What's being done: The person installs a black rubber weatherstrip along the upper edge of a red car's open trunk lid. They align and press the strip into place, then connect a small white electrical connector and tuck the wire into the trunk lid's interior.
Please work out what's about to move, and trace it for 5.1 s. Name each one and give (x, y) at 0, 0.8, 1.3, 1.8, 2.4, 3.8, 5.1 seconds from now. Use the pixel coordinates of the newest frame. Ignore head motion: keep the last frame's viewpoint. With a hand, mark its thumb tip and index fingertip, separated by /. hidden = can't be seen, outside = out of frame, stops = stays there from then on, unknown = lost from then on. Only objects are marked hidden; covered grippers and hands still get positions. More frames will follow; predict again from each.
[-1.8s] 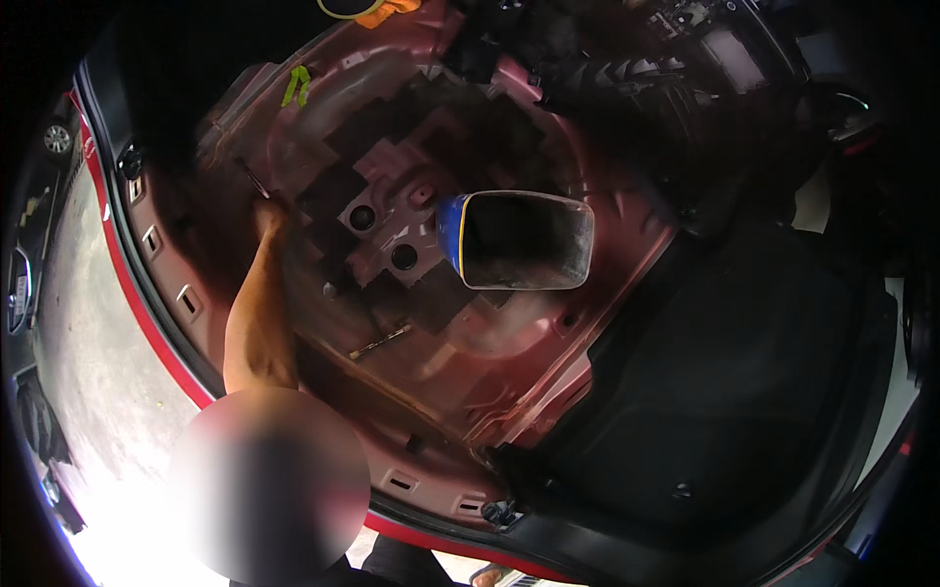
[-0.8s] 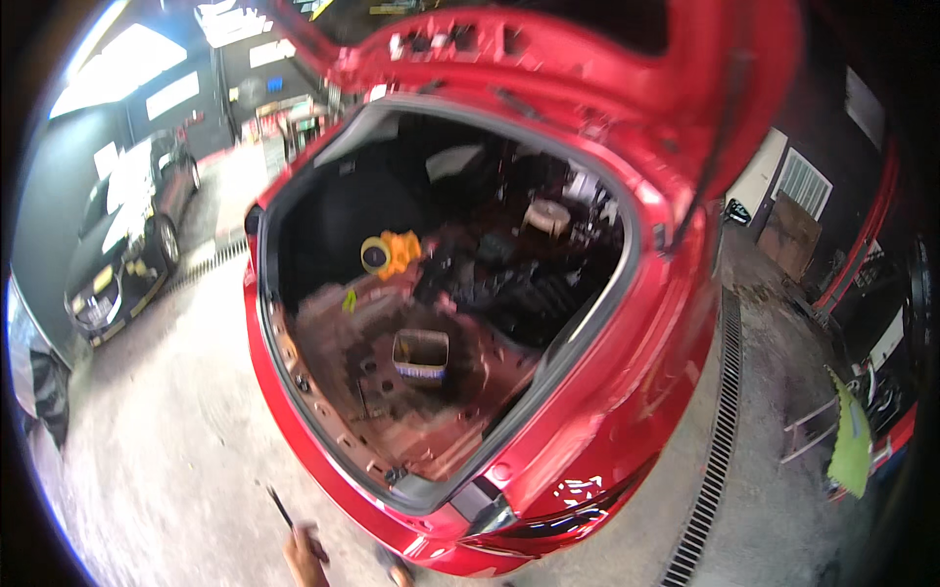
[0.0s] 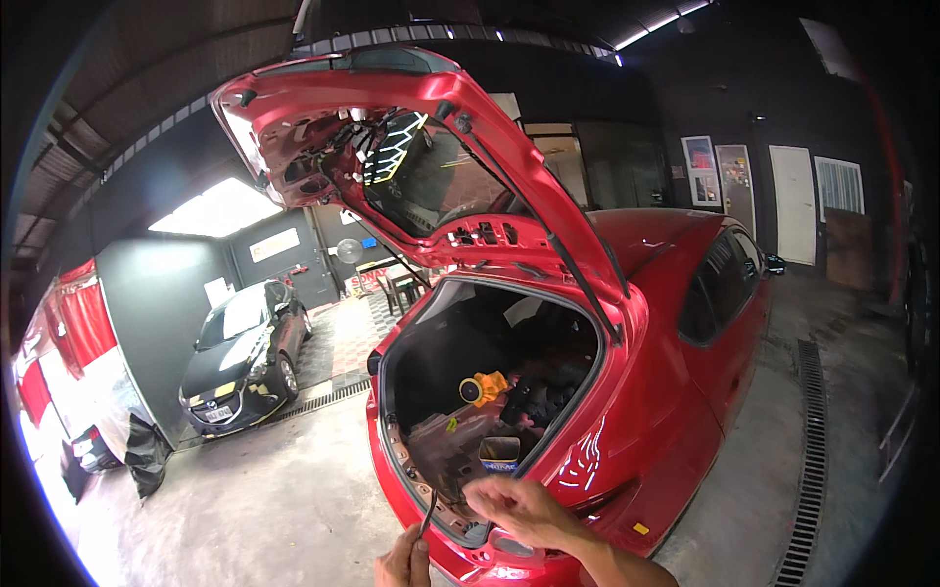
metal forked trim removal tool: (427, 517) (391, 66) hidden hidden hidden hidden hidden
left hand: (422, 545)/(423, 528) (387, 78)/(371, 78) (386, 60)/(373, 64) (379, 61)/(366, 66) (381, 49)/(355, 39) (432, 59)/(425, 48) (416, 57)/(398, 55)
right hand: (472, 500)/(470, 494) (451, 73)/(447, 67) (445, 75)/(446, 68) (447, 74)/(445, 71) (438, 69)/(437, 71) (393, 57)/(370, 72) (374, 57)/(350, 66)

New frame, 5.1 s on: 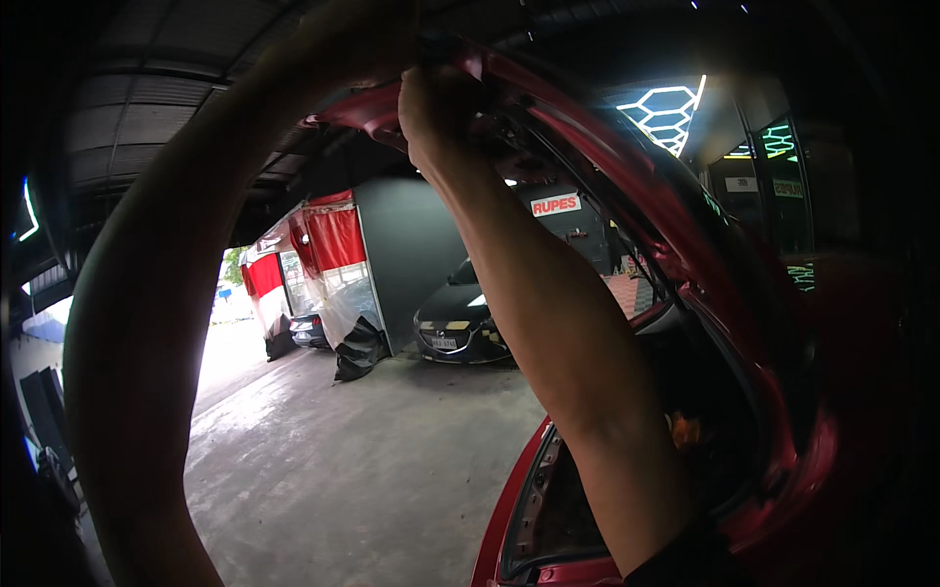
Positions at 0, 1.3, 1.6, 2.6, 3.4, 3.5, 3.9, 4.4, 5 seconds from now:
small black plastic trim cover: hidden (405, 57) (460, 348) hidden hidden hidden hidden hidden hidden
left hand: (395, 51)/(372, 62) (317, 527)/(323, 520) (376, 582)/(380, 585) outside outside outside outside (454, 585)/(461, 585) (420, 585)/outside
right hand: (405, 55)/(401, 68) (411, 73)/(433, 76) (434, 342)/(452, 331) outside outside outside (482, 567)/(486, 561) (431, 89)/(427, 52) (447, 69)/(450, 30)

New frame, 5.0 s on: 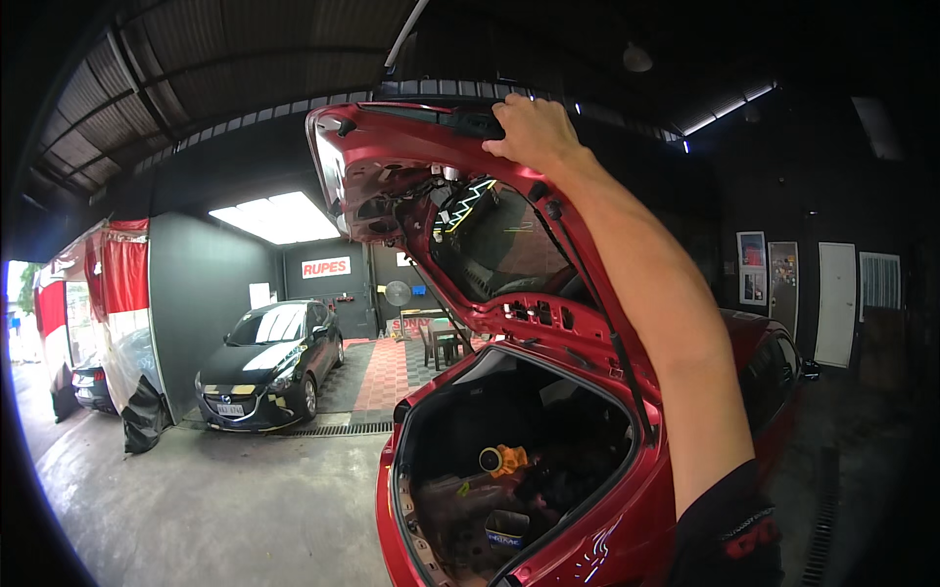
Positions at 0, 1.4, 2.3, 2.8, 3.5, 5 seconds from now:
metal forked trim removal tool: hidden outside outside hidden hidden (430, 125)
left hand: outside outside outside outside (406, 490)/(408, 476) (472, 122)/(452, 139)
right hand: (489, 146)/(504, 119) (511, 509)/(521, 521) outside outside (519, 469)/(517, 470) (517, 124)/(507, 142)

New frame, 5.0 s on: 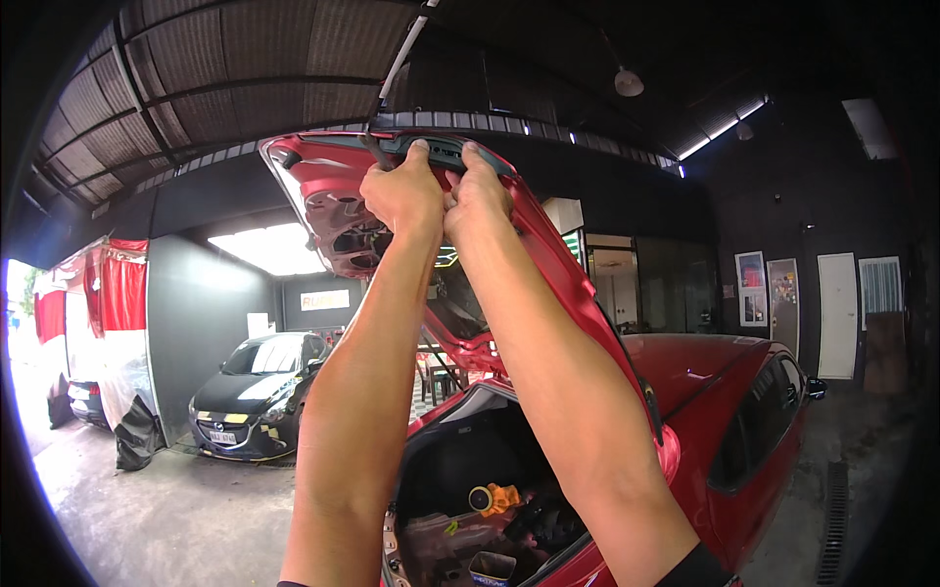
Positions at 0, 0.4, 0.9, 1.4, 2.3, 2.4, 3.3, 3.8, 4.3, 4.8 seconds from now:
metal forked trim removal tool: (378, 153) (364, 155) (360, 161) (393, 169) hidden hidden hidden (444, 169) (474, 163) (486, 171)
left hand: (420, 147)/(403, 167) (413, 145)/(400, 159) (413, 145)/(397, 155) (396, 189)/(384, 174) (409, 138)/(413, 142) (404, 147)/(407, 148) (419, 189)/(410, 173) (460, 183)/(434, 156) (484, 182)/(465, 151) (475, 183)/(480, 154)
right hand: (474, 147)/(466, 167) (460, 151)/(465, 165) (468, 154)/(461, 166) (483, 179)/(467, 184) (485, 170)/(459, 187) (488, 170)/(461, 187) (490, 190)/(475, 196) (492, 174)/(496, 147) (495, 175)/(498, 151) (505, 175)/(500, 151)

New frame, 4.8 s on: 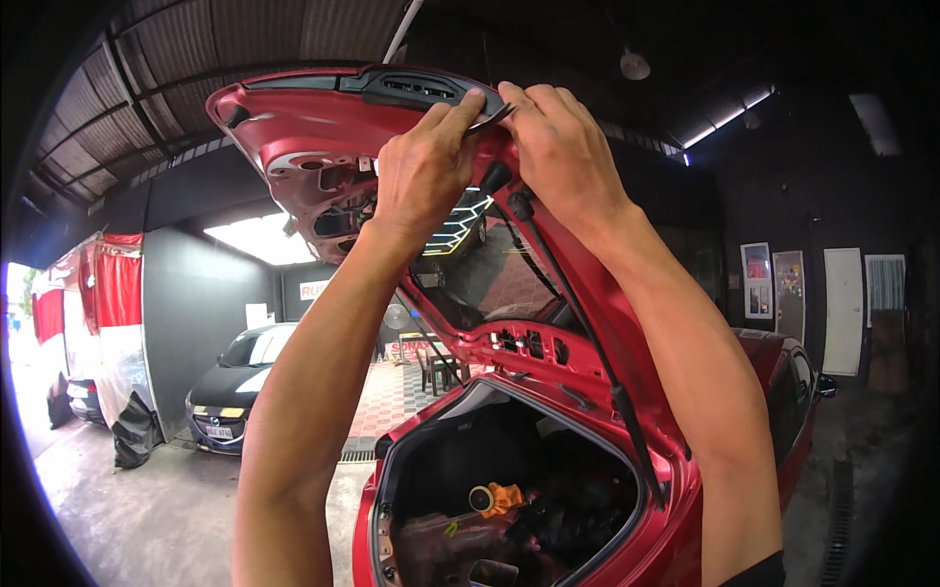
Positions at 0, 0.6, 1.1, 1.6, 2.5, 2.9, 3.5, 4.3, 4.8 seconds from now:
metal forked trim removal tool: (489, 119) (498, 117) (425, 104) hidden hidden hidden hidden (319, 125) (342, 118)
left hand: (474, 135)/(481, 96) (474, 132)/(479, 96) (418, 111)/(408, 91) (431, 82)/(425, 79) (405, 83)/(400, 89) (385, 69)/(383, 68) (392, 69)/(398, 67) (313, 144)/(323, 134) (334, 135)/(350, 121)
right hand: (514, 122)/(507, 92) (510, 119)/(512, 94) (502, 119)/(512, 97) (495, 122)/(508, 96) (486, 124)/(498, 106) (482, 121)/(493, 107) (492, 122)/(499, 115) (391, 122)/(420, 78) (384, 113)/(419, 80)

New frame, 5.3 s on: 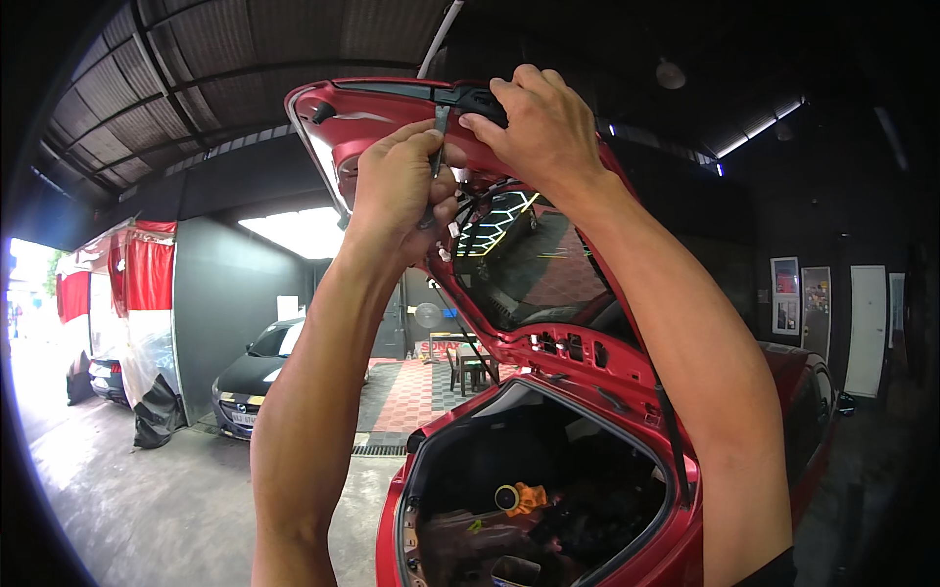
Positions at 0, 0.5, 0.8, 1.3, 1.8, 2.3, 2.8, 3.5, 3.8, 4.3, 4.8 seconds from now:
metal forked trim removal tool: (439, 132) (445, 120) (438, 115) (414, 135) (414, 110) (419, 78) (415, 83) (433, 97) (440, 93) (426, 108) outside
small white clip: hidden hidden hidden hidden hidden hidden hidden hidden (660, 562) outside outside
left hand: (437, 134)/(441, 120) (448, 127)/(454, 122) (449, 131)/(446, 121) (411, 151)/(419, 145) (425, 121)/(411, 139) (477, 92)/(464, 130) (477, 92)/(466, 117) (467, 98)/(453, 134) (484, 102)/(462, 144) (483, 110)/(461, 145) outside
right hand: (470, 124)/(502, 100) (476, 129)/(502, 87) (477, 126)/(499, 86) (484, 121)/(503, 106) (544, 146)/(565, 93) (524, 138)/(541, 105) (528, 130)/(536, 109) (700, 404)/(693, 396) (620, 550)/(615, 550) outside outside

